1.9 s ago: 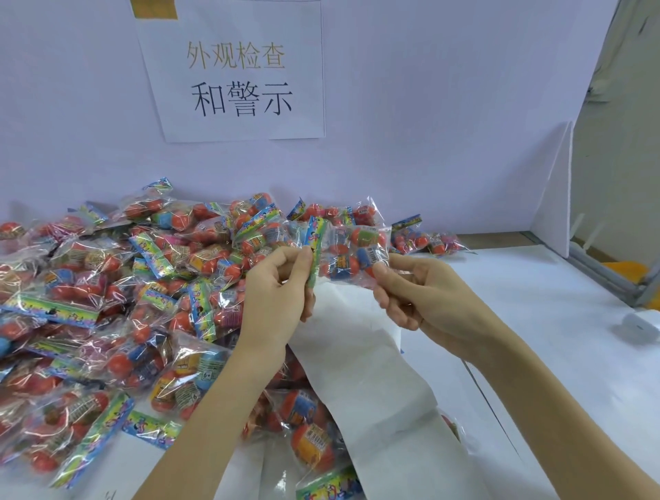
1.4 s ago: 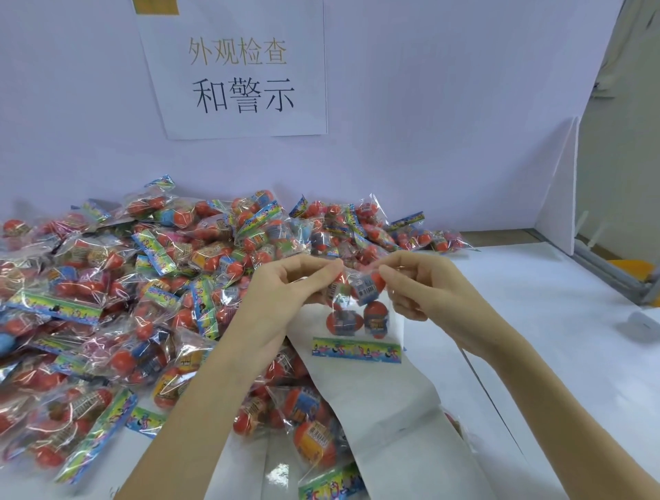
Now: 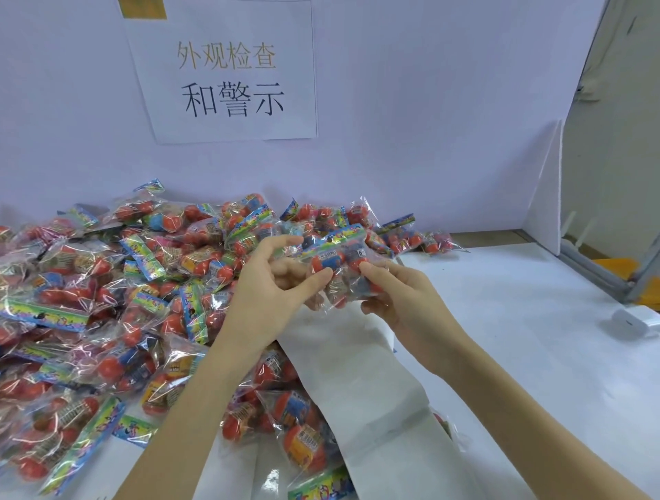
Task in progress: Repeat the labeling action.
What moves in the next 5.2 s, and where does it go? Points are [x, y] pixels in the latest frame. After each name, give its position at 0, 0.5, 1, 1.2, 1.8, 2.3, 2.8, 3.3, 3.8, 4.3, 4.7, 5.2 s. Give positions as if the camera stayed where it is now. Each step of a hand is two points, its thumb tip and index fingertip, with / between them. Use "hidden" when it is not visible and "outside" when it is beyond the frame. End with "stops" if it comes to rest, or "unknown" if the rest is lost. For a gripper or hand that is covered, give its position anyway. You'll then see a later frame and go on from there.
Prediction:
clear bag of red toy eggs with blue wrappers: [338, 266] [324, 303] [344, 267] [352, 259] [345, 246] [344, 258] [279, 251] [317, 246] [306, 244] [309, 248] [303, 254] [309, 240]
long white strip of warning labels: [369, 394] [369, 394] [369, 394] [369, 394] [369, 394] [369, 394] [363, 390] [373, 382] [371, 378] [370, 380] [365, 384] [368, 390]
small white warning sticker: hidden hidden hidden hidden hidden hidden hidden hidden hidden hidden [332, 288] [368, 253]
left hand: [329, 271]/[304, 238] [322, 262]/[315, 262] [312, 247]/[316, 243] [317, 261]/[319, 261] [307, 246]/[299, 244] [331, 248]/[324, 250] [285, 250]/[242, 222] [346, 287]/[348, 264] [341, 298]/[333, 254] [323, 261]/[338, 259] [313, 261]/[333, 264] [325, 275]/[333, 254]
right hand: [360, 266]/[348, 275] [356, 269]/[353, 304] [381, 256]/[362, 261] [393, 242]/[367, 253] [356, 283]/[354, 287] [356, 270]/[356, 244] [350, 366]/[338, 267] [358, 296]/[363, 267] [383, 248]/[367, 250] [355, 279]/[346, 266] [341, 292]/[336, 291] [375, 253]/[376, 255]

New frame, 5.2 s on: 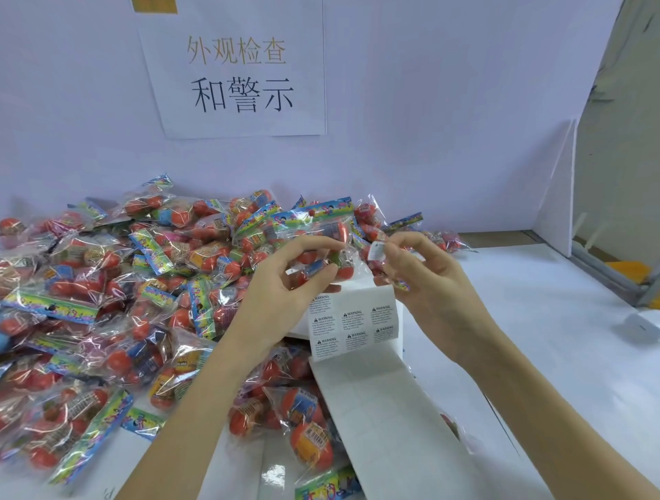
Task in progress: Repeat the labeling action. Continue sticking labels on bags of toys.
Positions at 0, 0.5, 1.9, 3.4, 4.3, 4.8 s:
clear bag of red toy eggs with blue wrappers: [318, 237] [331, 243] [330, 266] hidden hidden hidden
clear bag of red toy eggs with mixed wrappers: hidden hidden hidden [389, 243] [335, 278] [345, 251]
small white warning sticker: [377, 252] [356, 273] [343, 290] hidden hidden hidden
left hand: [333, 273]/[342, 252] [353, 286]/[359, 245] [338, 261]/[326, 251] [340, 275]/[338, 259] [302, 244]/[304, 257] [326, 256]/[316, 228]
right hand: [385, 251]/[385, 253] [365, 268]/[363, 269] [345, 281]/[345, 282] [401, 252]/[411, 250] [382, 251]/[353, 264] [387, 251]/[372, 265]

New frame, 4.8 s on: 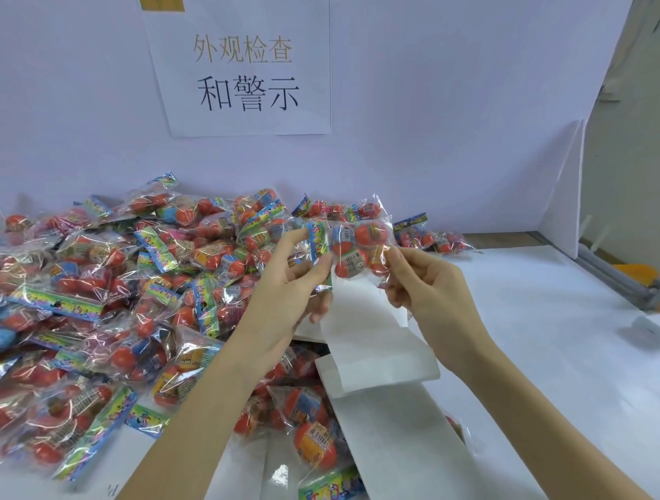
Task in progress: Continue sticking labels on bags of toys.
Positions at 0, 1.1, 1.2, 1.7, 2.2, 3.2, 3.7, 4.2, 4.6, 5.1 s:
clear bag of red toy eggs with mixed wrappers: [351, 250] [379, 288] [360, 282] [372, 245] [359, 244] [354, 257] [358, 250] [310, 241] [328, 237] [341, 260]
long white strip of warning labels: [390, 397] [390, 397] [390, 397] [390, 397] [390, 397] [390, 397] [390, 397] [388, 403] [391, 390] [392, 379]
left hand: [331, 256]/[321, 227] [346, 267]/[347, 270] [334, 257]/[335, 259] [348, 287]/[357, 279] [325, 269]/[324, 245] [323, 248]/[327, 259] [314, 237]/[321, 238] [309, 260]/[333, 241] [322, 270]/[350, 276] [373, 312]/[373, 291]
right hand: [392, 251]/[377, 265] [410, 243]/[396, 233] [399, 252]/[389, 233] [403, 231]/[362, 262] [379, 254]/[364, 271] [400, 237]/[363, 259] [358, 290]/[359, 279] [361, 413]/[334, 290] [358, 299]/[362, 285] [391, 256]/[402, 230]

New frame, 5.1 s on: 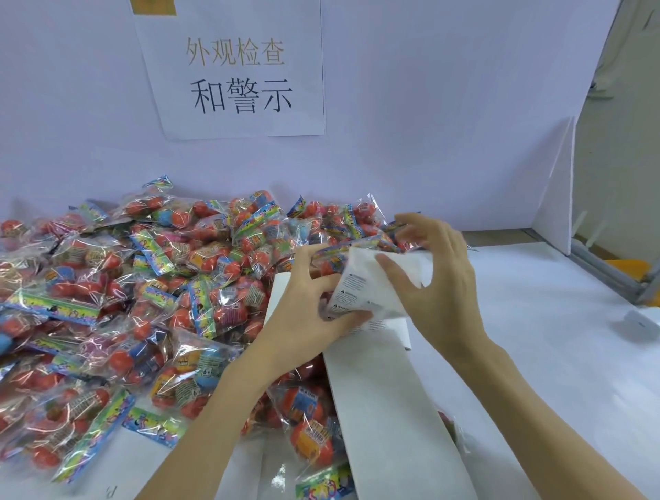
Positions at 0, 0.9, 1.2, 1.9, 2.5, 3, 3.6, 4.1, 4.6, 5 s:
clear bag of red toy eggs with mixed wrappers: [335, 260] [313, 253] [309, 252] [265, 244] [304, 243] [338, 260] [325, 253] [330, 249] [341, 256] [288, 245]
long white strip of warning labels: [384, 376] [384, 374] [382, 376] [386, 391] stops
small white warning sticker: hidden hidden [346, 274] [356, 260] [358, 270] [348, 297] [349, 278] [349, 277] hidden hidden
left hand: [367, 311]/[367, 290] [325, 246]/[339, 264] [318, 259]/[326, 268] [278, 241]/[287, 233] [301, 244]/[320, 229] [339, 265]/[352, 248] [341, 271]/[339, 233] [341, 268]/[340, 229] [326, 247]/[294, 196] [295, 266]/[300, 261]
right hand: [384, 255]/[394, 229] [360, 276]/[358, 266] [347, 288]/[348, 271] [374, 261]/[376, 259] [368, 265]/[371, 277] [356, 288]/[361, 298] [348, 276]/[354, 269] [358, 264]/[352, 283] [360, 267]/[349, 283] [402, 239]/[385, 231]

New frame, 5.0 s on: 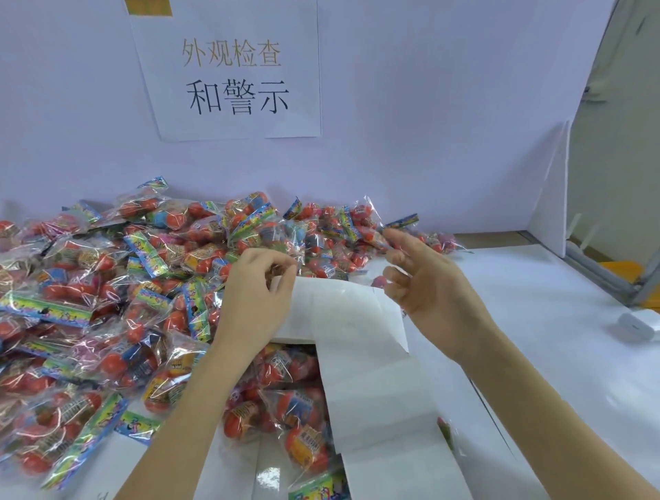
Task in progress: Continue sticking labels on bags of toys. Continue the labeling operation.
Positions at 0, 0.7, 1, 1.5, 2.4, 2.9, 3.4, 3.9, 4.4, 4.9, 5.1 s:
clear bag of red toy eggs with pink wrappers: [381, 281] [388, 282] [386, 260] [374, 270] [357, 287] [362, 292] [368, 256] [363, 265] [329, 262] [334, 292] [337, 286]
left hand: [291, 268]/[296, 264] [296, 284]/[297, 276] [299, 283]/[301, 272] [346, 269]/[341, 240] [336, 260]/[337, 253] [334, 263]/[333, 275] [350, 273]/[336, 246] [349, 275]/[342, 254] [327, 267]/[328, 257] [311, 253]/[314, 274] [309, 255]/[321, 272]
right hand: [399, 242]/[381, 234] [411, 300]/[387, 272] [420, 259]/[398, 246] [395, 250]/[386, 237] [378, 251]/[366, 259] [384, 247]/[380, 262] [393, 251]/[395, 269] [397, 246]/[392, 264] [369, 266]/[368, 266] [371, 267]/[373, 285] [373, 259]/[365, 273]

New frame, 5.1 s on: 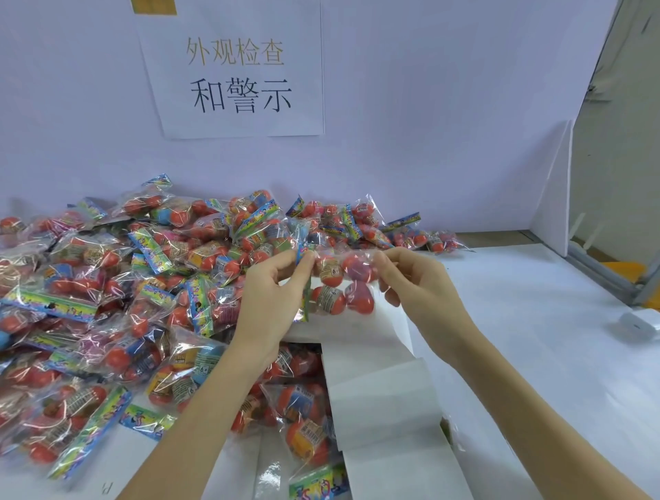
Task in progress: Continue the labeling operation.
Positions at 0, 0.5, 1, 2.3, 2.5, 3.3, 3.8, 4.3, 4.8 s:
clear bag of red toy eggs with pink wrappers: [338, 282] [341, 304] [343, 289] [304, 252] [305, 259] [300, 274] [283, 272] [317, 266] [319, 261]
long white strip of warning labels: [383, 397] [383, 397] [383, 397] [383, 397] [381, 395] [376, 369] [373, 374] [378, 384] [375, 382]
left hand: [311, 252]/[323, 268] [331, 260]/[336, 259] [321, 250]/[321, 253] [314, 234]/[299, 223] [313, 253]/[305, 233] [341, 273]/[330, 279] [315, 248]/[306, 262] [348, 293]/[335, 282] [340, 282]/[329, 287]
right hand: [374, 256]/[366, 270] [353, 281]/[340, 283] [378, 251]/[364, 286] [373, 374]/[331, 304] [380, 403]/[335, 354] [381, 254]/[381, 231] [366, 286]/[365, 281] [360, 285]/[360, 281] [364, 283]/[357, 275]

